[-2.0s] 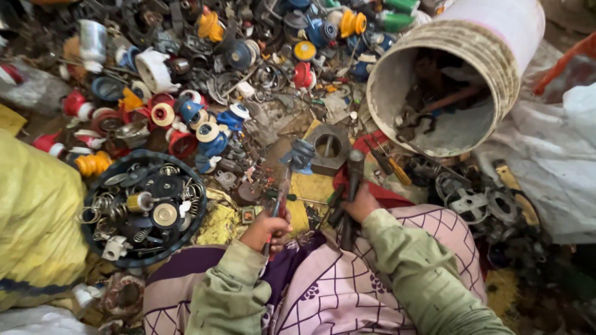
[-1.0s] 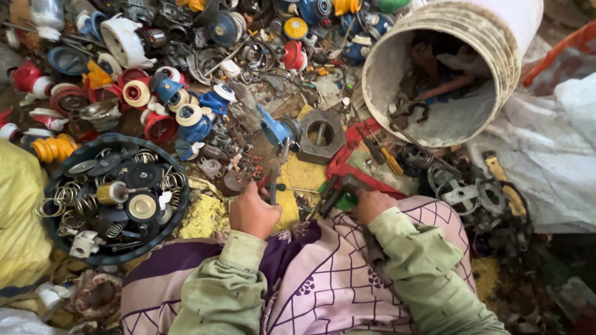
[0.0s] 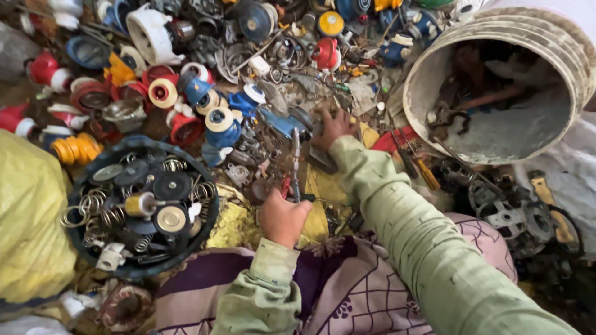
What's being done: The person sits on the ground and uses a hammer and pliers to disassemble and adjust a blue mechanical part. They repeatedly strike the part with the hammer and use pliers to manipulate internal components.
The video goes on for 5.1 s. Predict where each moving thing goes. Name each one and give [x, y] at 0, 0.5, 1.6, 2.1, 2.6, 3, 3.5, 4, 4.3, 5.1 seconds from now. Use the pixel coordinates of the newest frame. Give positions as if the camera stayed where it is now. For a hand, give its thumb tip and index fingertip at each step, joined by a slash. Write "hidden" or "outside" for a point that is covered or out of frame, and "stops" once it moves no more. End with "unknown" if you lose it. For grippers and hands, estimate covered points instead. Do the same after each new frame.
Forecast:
blue gas regulator part: [287, 124] [292, 124] [334, 132] [319, 176] [328, 163] [292, 117] [302, 113] [300, 116] [301, 103] [303, 111]
red-handled pliers: [293, 172] [299, 169] [320, 177] [295, 204] [301, 194] [285, 152] [292, 143] [288, 147] [285, 144] [291, 142]
metal-handled hammer: hidden hidden hidden hidden hidden [385, 237] [372, 220] [376, 219] [373, 217] [391, 207]
large hexagonal metal nut: [328, 147] [328, 145] [326, 134] stops
left hand: [307, 201]/[290, 196] [314, 201]/[296, 198] [320, 204]/[308, 190] [287, 221]/[281, 214] [304, 216]/[281, 206] [297, 172]/[272, 168] [293, 169]/[279, 161] [289, 167]/[272, 168] [294, 160]/[271, 168] [298, 158]/[281, 158]
right hand: [308, 141]/[319, 107] [321, 120]/[351, 115] [373, 131]/[356, 133] [325, 174]/[329, 165] [333, 168]/[338, 151] [358, 207]/[371, 186] [341, 221]/[348, 184] [359, 194]/[356, 194] [357, 198]/[354, 200] [378, 192]/[361, 193]

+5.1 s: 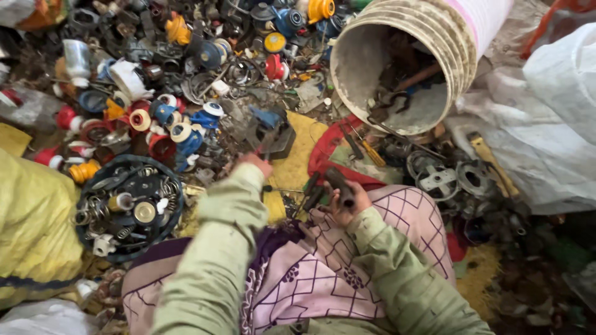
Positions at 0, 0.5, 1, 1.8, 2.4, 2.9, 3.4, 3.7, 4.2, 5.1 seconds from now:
blue gas regulator part: [267, 119] [272, 120] [278, 117] [287, 113] [288, 113] [284, 111] [278, 115] [279, 118] [281, 116] [292, 115]
red-handled pliers: [262, 147] [262, 147] [270, 152] [282, 135] hidden hidden [270, 140] [275, 143] [280, 144] [293, 151]
metal-handled hammer: [341, 188] [336, 166] [299, 138] [384, 53] [429, 35] [345, 105] [511, 7] [311, 108] [415, 43] [362, 83]
left hand: [269, 161]/[257, 163] [260, 172]/[248, 168] [268, 164]/[257, 164] [281, 150]/[269, 153] [285, 149]/[273, 152] [285, 148]/[274, 151] [277, 153]/[266, 155] [276, 157]/[266, 158] [284, 163]/[274, 165] [299, 167]/[291, 169]
right hand: [344, 181]/[329, 183] [325, 187]/[332, 159] [302, 158]/[310, 148] [411, 19]/[395, 32] [419, 55]/[415, 53] [344, 122]/[352, 113] outside [305, 100]/[327, 106] [411, 88]/[414, 67] [363, 95]/[373, 85]

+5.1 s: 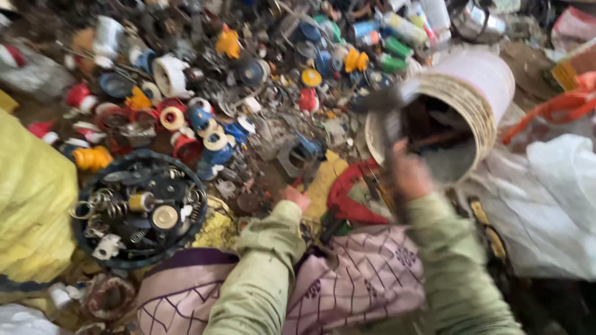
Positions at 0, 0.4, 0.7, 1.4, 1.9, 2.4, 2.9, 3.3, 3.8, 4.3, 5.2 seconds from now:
blue gas regulator part: [306, 148] [308, 148] [313, 146] [312, 148] [309, 149] [308, 149] [255, 162] [272, 147] [321, 185] [313, 190] [319, 190]
red-handled pliers: [300, 181] [302, 179] [306, 175] [303, 178] [296, 179] [300, 180] [256, 187] [266, 185] [289, 217] [275, 216] [272, 220]
metal-handled hammer: [393, 140] [365, 148] [349, 152] [370, 153] [386, 153] [356, 173] [327, 192] [325, 222] [331, 234] stops
left hand: [304, 198]/[294, 198] [304, 199]/[293, 198] [306, 196]/[296, 197] [305, 198]/[292, 196] [298, 197]/[285, 198] [298, 201]/[285, 201] [263, 201]/[253, 204] [262, 221]/[251, 214] [273, 243]/[262, 226] [261, 233]/[257, 207] [277, 229]/[270, 225]

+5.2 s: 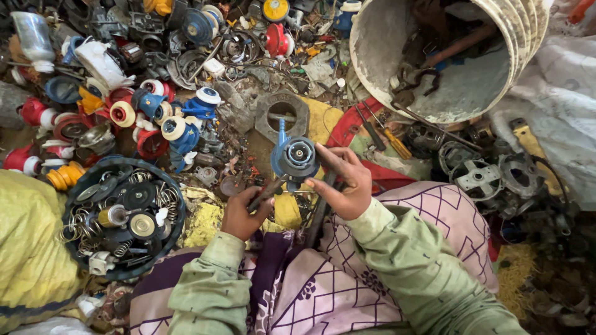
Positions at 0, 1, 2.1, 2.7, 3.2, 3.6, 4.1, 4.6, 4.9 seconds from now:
blue gas regulator part: [296, 157] [300, 150] [315, 145] [303, 151] [312, 156] [320, 156] [319, 155] [318, 148] [320, 146]
red-handled pliers: [265, 193] [258, 186] [273, 181] [274, 204] [277, 199] [286, 198] [296, 194] [296, 187] [293, 183]
left hand: [272, 202]/[265, 198] [257, 196]/[232, 180] [262, 195]/[245, 179] [279, 202]/[284, 221] [278, 208]/[292, 222] [289, 218]/[295, 224] [291, 219]/[280, 211] [282, 217]/[279, 204] [285, 202]/[277, 183]
right hand: [310, 183]/[318, 144] [312, 182]/[318, 132] [342, 145]/[318, 134] [329, 149]/[317, 149] [339, 136]/[330, 142] [340, 133]/[322, 141] [315, 154]/[326, 150] [320, 148]/[327, 139] [325, 146]/[328, 133]

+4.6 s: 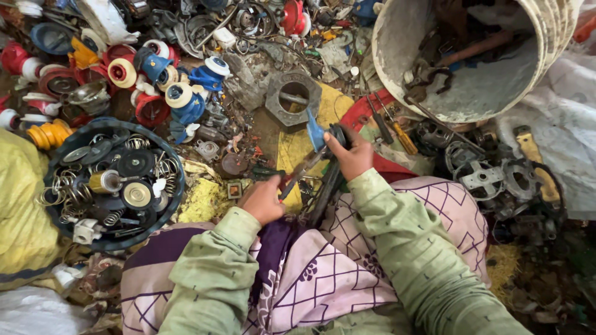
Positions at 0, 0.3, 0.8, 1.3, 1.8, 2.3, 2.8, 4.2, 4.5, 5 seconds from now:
blue gas regulator part: [324, 135] [325, 134] [338, 136] [342, 135] [328, 144] [328, 143] [325, 138] [287, 101] [289, 98] [286, 105]
red-handled pliers: [296, 173] [293, 168] [274, 167] [285, 178] [298, 187] [301, 177] [291, 173] [274, 128] stops
metal-handled hammer: [327, 189] [327, 189] [327, 189] [327, 189] [327, 189] [327, 189] [327, 189] [343, 173] [334, 154] [287, 126]
left hand: [280, 201]/[277, 188] [284, 187]/[277, 167] [275, 183]/[286, 187] [294, 214]/[297, 201] [300, 224]/[302, 211] [301, 192]/[280, 179] [288, 193]/[271, 186] [270, 145]/[258, 137] [266, 142]/[262, 139] [268, 145]/[263, 142]
right hand: [326, 136]/[334, 127] [332, 134]/[335, 122] [368, 119]/[345, 121] [368, 121]/[348, 121] [344, 131]/[339, 124] [344, 132]/[342, 124] [361, 123]/[350, 116] [337, 157]/[338, 161] [342, 159]/[357, 132] [313, 144]/[318, 129]

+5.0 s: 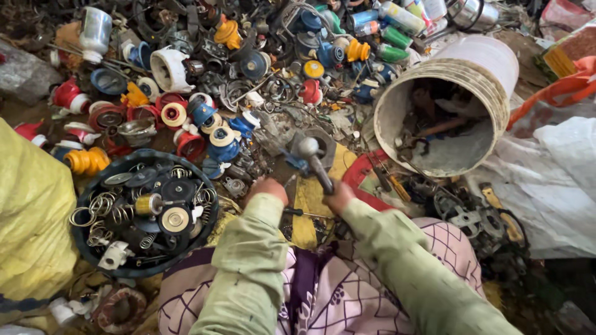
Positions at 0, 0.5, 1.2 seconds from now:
metal-handled hammer: [319, 170] [426, 147] [336, 173]
right hand: [321, 194]/[325, 180] [423, 154]/[411, 157] [341, 177]/[349, 195]

